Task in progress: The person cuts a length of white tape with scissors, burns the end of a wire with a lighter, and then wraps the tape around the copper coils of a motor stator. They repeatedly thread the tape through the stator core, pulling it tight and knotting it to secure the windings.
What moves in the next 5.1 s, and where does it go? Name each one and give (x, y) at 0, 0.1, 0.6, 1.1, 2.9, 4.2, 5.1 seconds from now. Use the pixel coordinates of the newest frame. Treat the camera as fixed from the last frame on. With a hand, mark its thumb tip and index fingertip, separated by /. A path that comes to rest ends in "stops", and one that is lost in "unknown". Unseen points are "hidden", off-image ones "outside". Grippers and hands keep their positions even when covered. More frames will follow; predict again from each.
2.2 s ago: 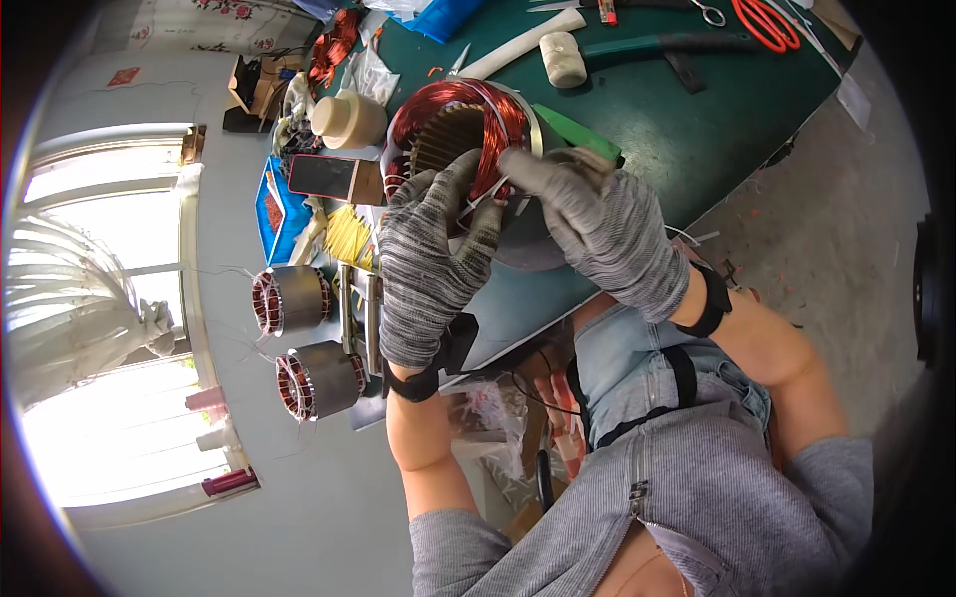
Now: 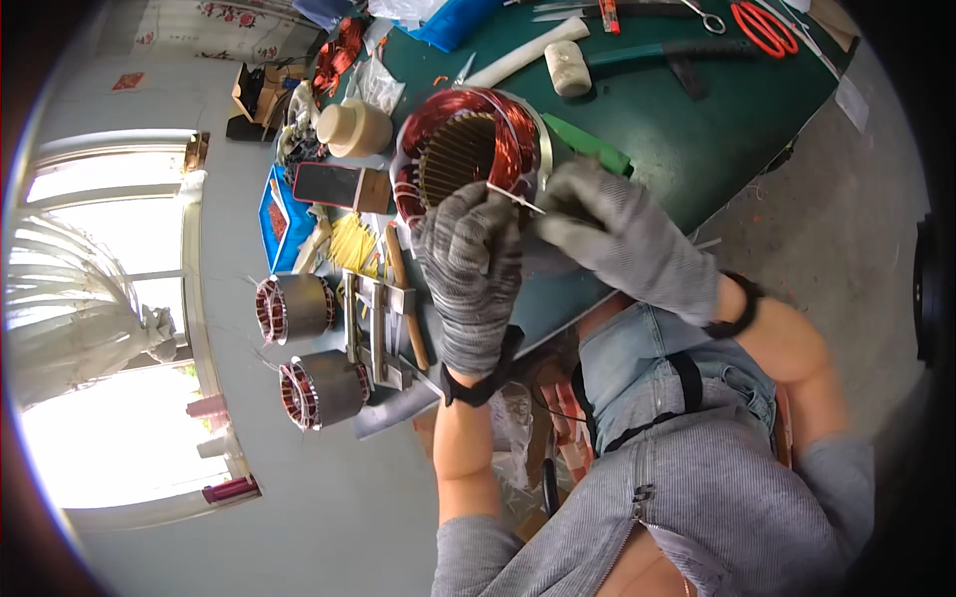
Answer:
length of white binding tape: (517, 200) (537, 246) (579, 308) (547, 111) (661, 229) (555, 227) (617, 164)
left hand: (502, 217)/(500, 201) (509, 228)/(494, 209) (501, 241)/(487, 223) (517, 212)/(472, 169) (498, 225)/(491, 191) (516, 216)/(511, 199) (534, 209)/(505, 194)
right hand: (553, 231)/(547, 202) (550, 259)/(543, 235) (514, 176)/(500, 226) (578, 84)/(549, 70) (852, 250)/(851, 234) (592, 277)/(578, 280) (644, 147)/(629, 130)

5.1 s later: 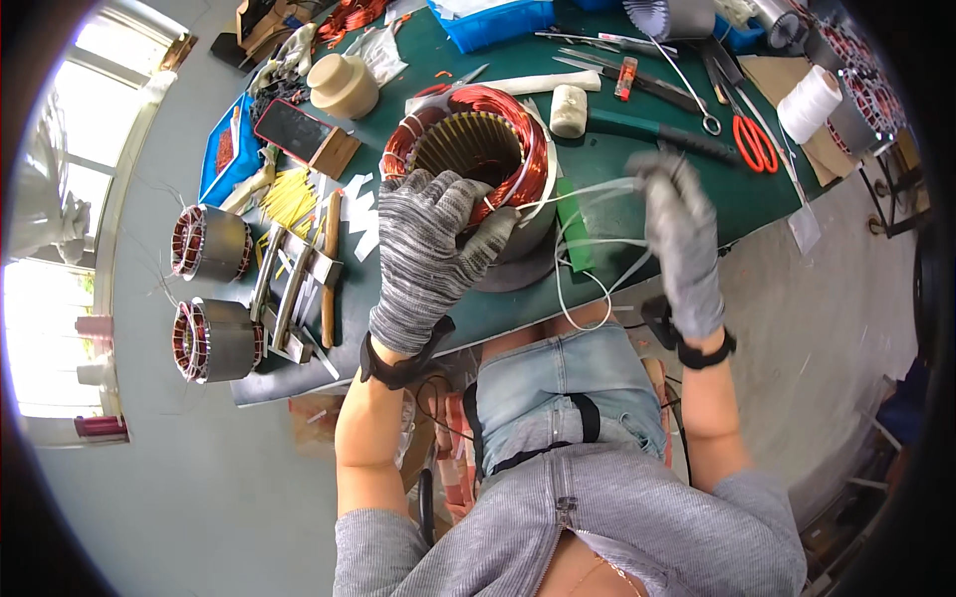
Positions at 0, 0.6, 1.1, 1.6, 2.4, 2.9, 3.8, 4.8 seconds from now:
motor stator with copper windings: (469, 164) (470, 175) (472, 173) (514, 168) (481, 170) (479, 169) (491, 172) (482, 159)
length of white binding tape: (595, 209) (552, 247) (574, 249) (562, 235) (602, 301) (512, 222) (549, 312) (626, 239)
left hand: (509, 220)/(489, 196) (481, 230)/(471, 205) (491, 230)/(483, 189) (500, 227)/(483, 159) (490, 230)/(489, 196) (483, 223)/(501, 207) (484, 244)/(483, 206) (483, 225)/(482, 182)
right hand: (626, 203)/(616, 184) (632, 257)/(609, 225) (628, 255)/(631, 238) (553, 261)/(556, 219) (774, 416)/(786, 404) (530, 255)/(544, 225) (556, 206)/(540, 238) (508, 231)/(521, 195)

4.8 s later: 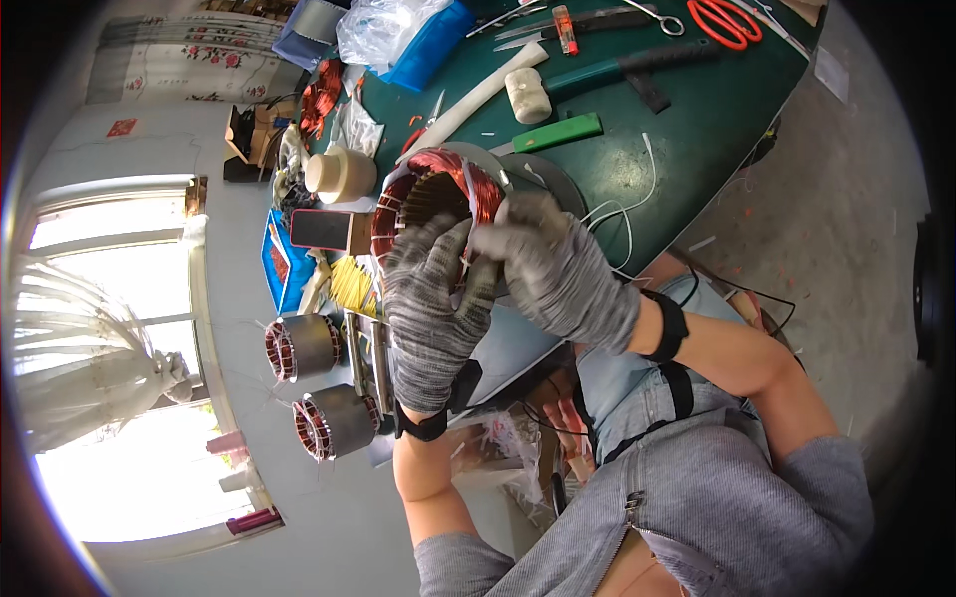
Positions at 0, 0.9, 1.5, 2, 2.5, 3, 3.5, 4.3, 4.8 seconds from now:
length of white binding tape: (615, 216) (654, 252) (525, 275) (537, 347) (557, 192) (473, 238) (541, 293) (625, 266) (555, 332)
left hand: (486, 261)/(466, 226) (490, 258)/(467, 241) (493, 263)/(478, 244) (482, 283)/(464, 272) (469, 253)/(435, 215) (479, 271)/(456, 227) (476, 268)/(337, 245) (480, 271)/(468, 249) (502, 269)/(472, 247)
right hand: (503, 262)/(487, 233) (862, 275)/(857, 257) (552, 291)/(530, 280) (467, 223)/(454, 247) (542, 163)/(524, 139) (527, 250)/(470, 219) (566, 335)/(529, 324) (782, 226)/(783, 198) (523, 301)/(489, 285)

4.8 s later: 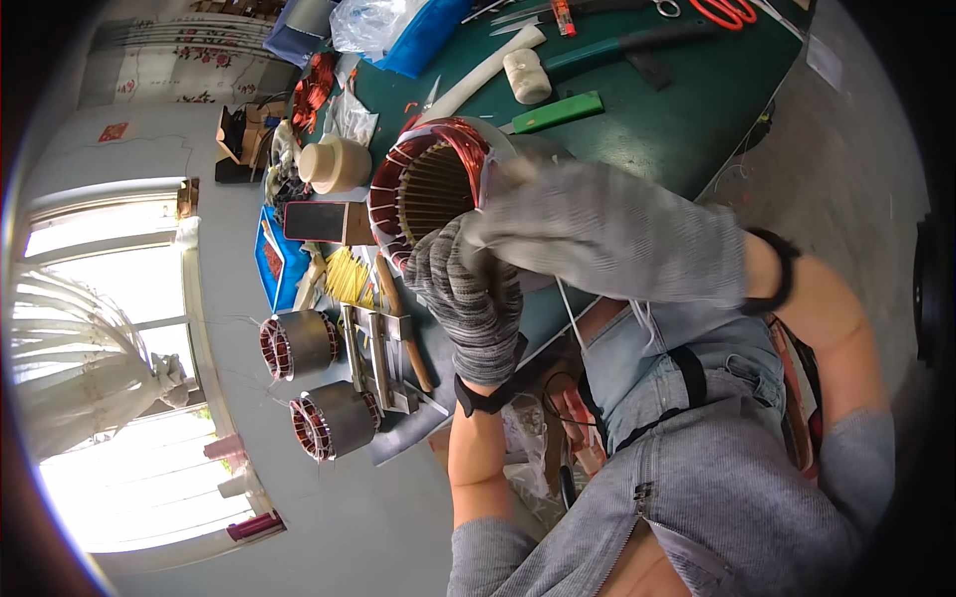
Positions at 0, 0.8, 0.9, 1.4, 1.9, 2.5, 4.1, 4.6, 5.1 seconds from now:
motor stator with copper windings: (451, 190) (466, 194) (464, 194) (451, 182) (453, 171) (447, 183) (456, 198) (428, 192) (460, 195)
length of white binding tape: (571, 310) (583, 223) (589, 218) (597, 176) (347, 72) (375, 176) (532, 252) (564, 360) (544, 100)
left hand: (509, 248)/(478, 223) (486, 229)/(463, 211) (481, 234)/(466, 219) (483, 237)/(463, 196) (490, 230)/(351, 225) (499, 241)/(356, 239) (506, 251)/(493, 234) (493, 252)/(470, 248) (501, 239)/(480, 220)
right hand: (539, 274)/(500, 259) (509, 124)/(479, 130) (560, 125)/(525, 104) (512, 235)/(486, 185) (467, 261)/(403, 235) (453, 262)/(397, 228) (562, 297)/(531, 265) (459, 192)/(460, 238) (579, 105)/(544, 80)

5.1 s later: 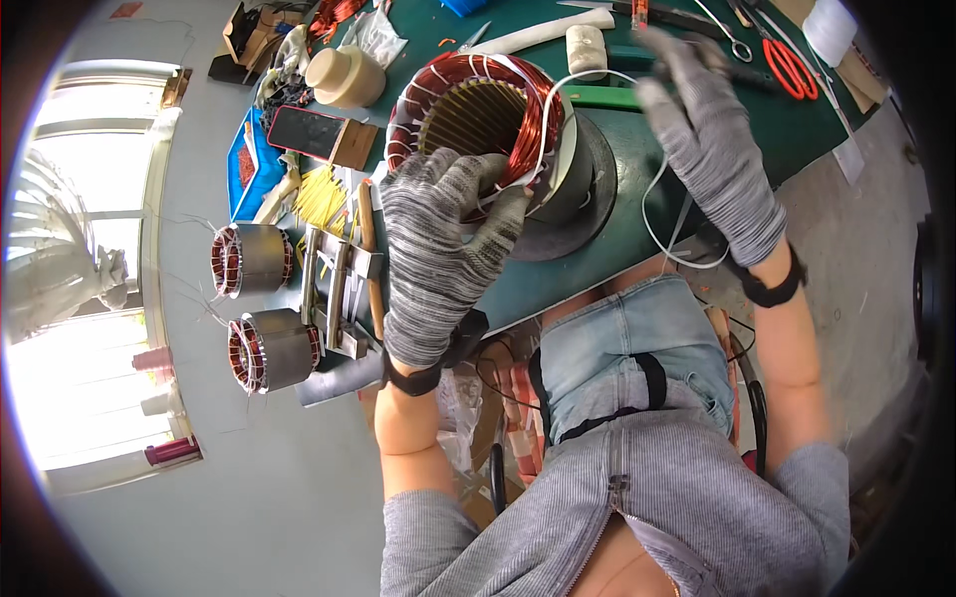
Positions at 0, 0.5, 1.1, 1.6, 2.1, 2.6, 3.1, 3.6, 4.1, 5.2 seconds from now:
motor stator with copper windings: (487, 142) (475, 136) (485, 132) (505, 126) (490, 138) (479, 145) (466, 123) (470, 150) (484, 141) (472, 168)
length of white binding tape: (612, 78) (530, 189) (531, 172) (447, 221) (647, 241) (540, 216) (537, 324) (609, 185) (546, 177) (431, 142)
left hand: (516, 199)/(500, 173) (493, 199)/(488, 156) (496, 196)/(489, 147) (482, 199)/(360, 147) (502, 207)/(516, 189) (523, 213)/(517, 185) (491, 211)/(468, 199) (505, 197)/(488, 167) (492, 196)/(477, 155) (519, 182)/(370, 118)
right hand: (646, 96)/(619, 59) (533, 207)/(520, 126) (547, 191)/(525, 130) (440, 212)/(396, 130) (798, 272)/(784, 261) (590, 264)/(565, 270) (562, 175)/(522, 180) (602, 104)/(580, 89) (582, 175)/(550, 130) (497, 191)/(455, 150)

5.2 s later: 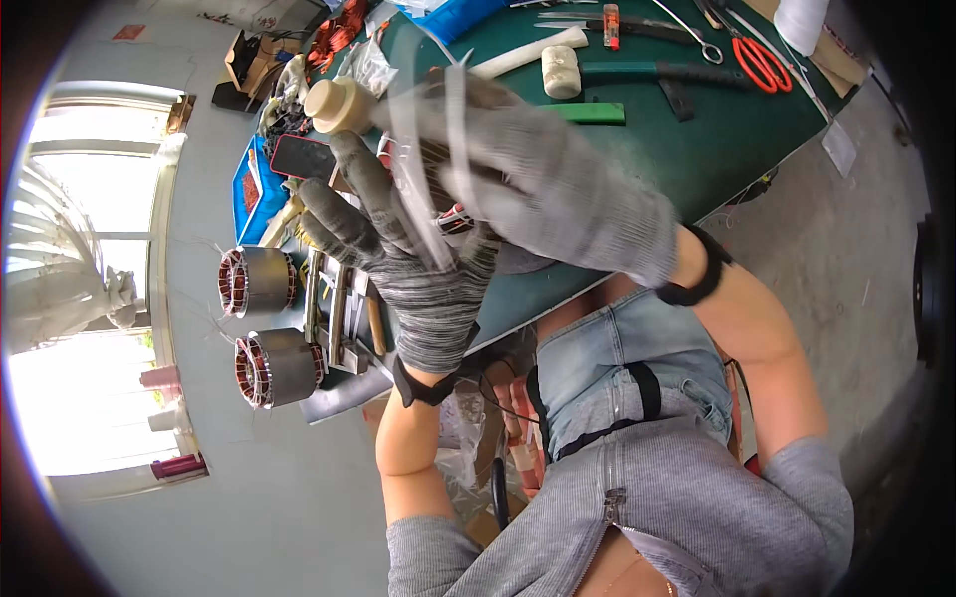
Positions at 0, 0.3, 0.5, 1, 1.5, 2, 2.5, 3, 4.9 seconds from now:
motor stator with copper windings: (456, 187) (461, 165) (457, 162) (459, 169) (463, 167) (466, 161) (472, 163) (466, 169) (462, 175)
length of white binding tape: (418, 164) (600, 218) (634, 216) (548, 223) (545, 264) (551, 196) (572, 236) (551, 213) (577, 192)
left hand: (501, 198)/(363, 144) (496, 206)/(477, 174) (492, 211)/(477, 180) (498, 199)/(479, 166) (494, 193)/(483, 179) (510, 209)/(491, 182) (509, 208)/(494, 179) (489, 220)/(477, 197) (478, 235)/(444, 186)
right hand: (478, 206)/(440, 170) (730, 225)/(714, 214) (775, 203)/(757, 196) (582, 228)/(556, 239) (568, 162)/(550, 180) (554, 115)/(525, 97) (601, 240)/(600, 182) (600, 228)/(572, 179) (782, 200)/(752, 152)

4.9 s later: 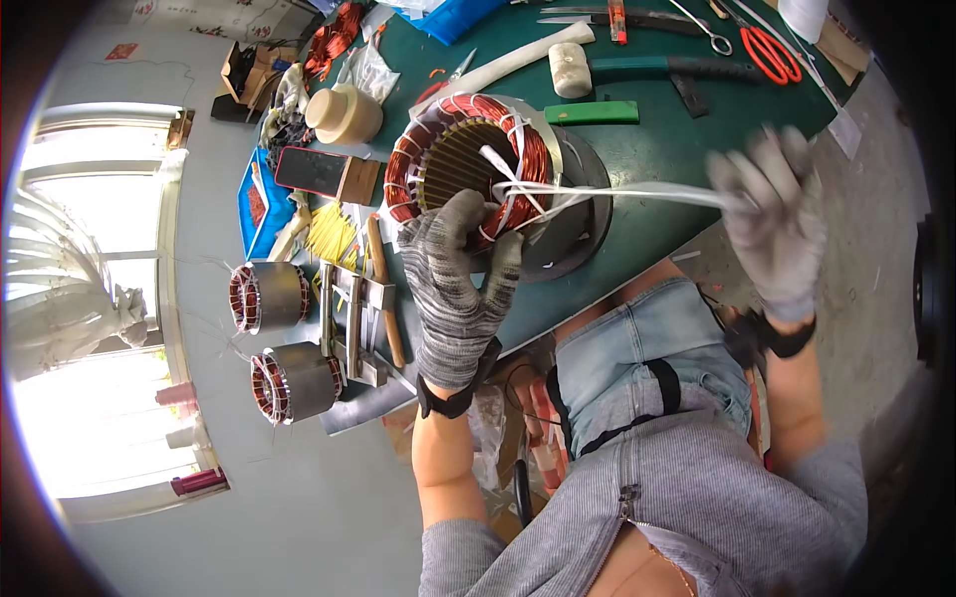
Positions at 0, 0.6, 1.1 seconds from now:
length of white binding tape: (605, 191) (544, 227) (535, 261)
left hand: (503, 238)/(466, 188) (515, 227)/(497, 150) (529, 213)/(488, 183)
right hand: (812, 200)/(782, 149) (560, 237)/(559, 200) (554, 228)/(533, 242)

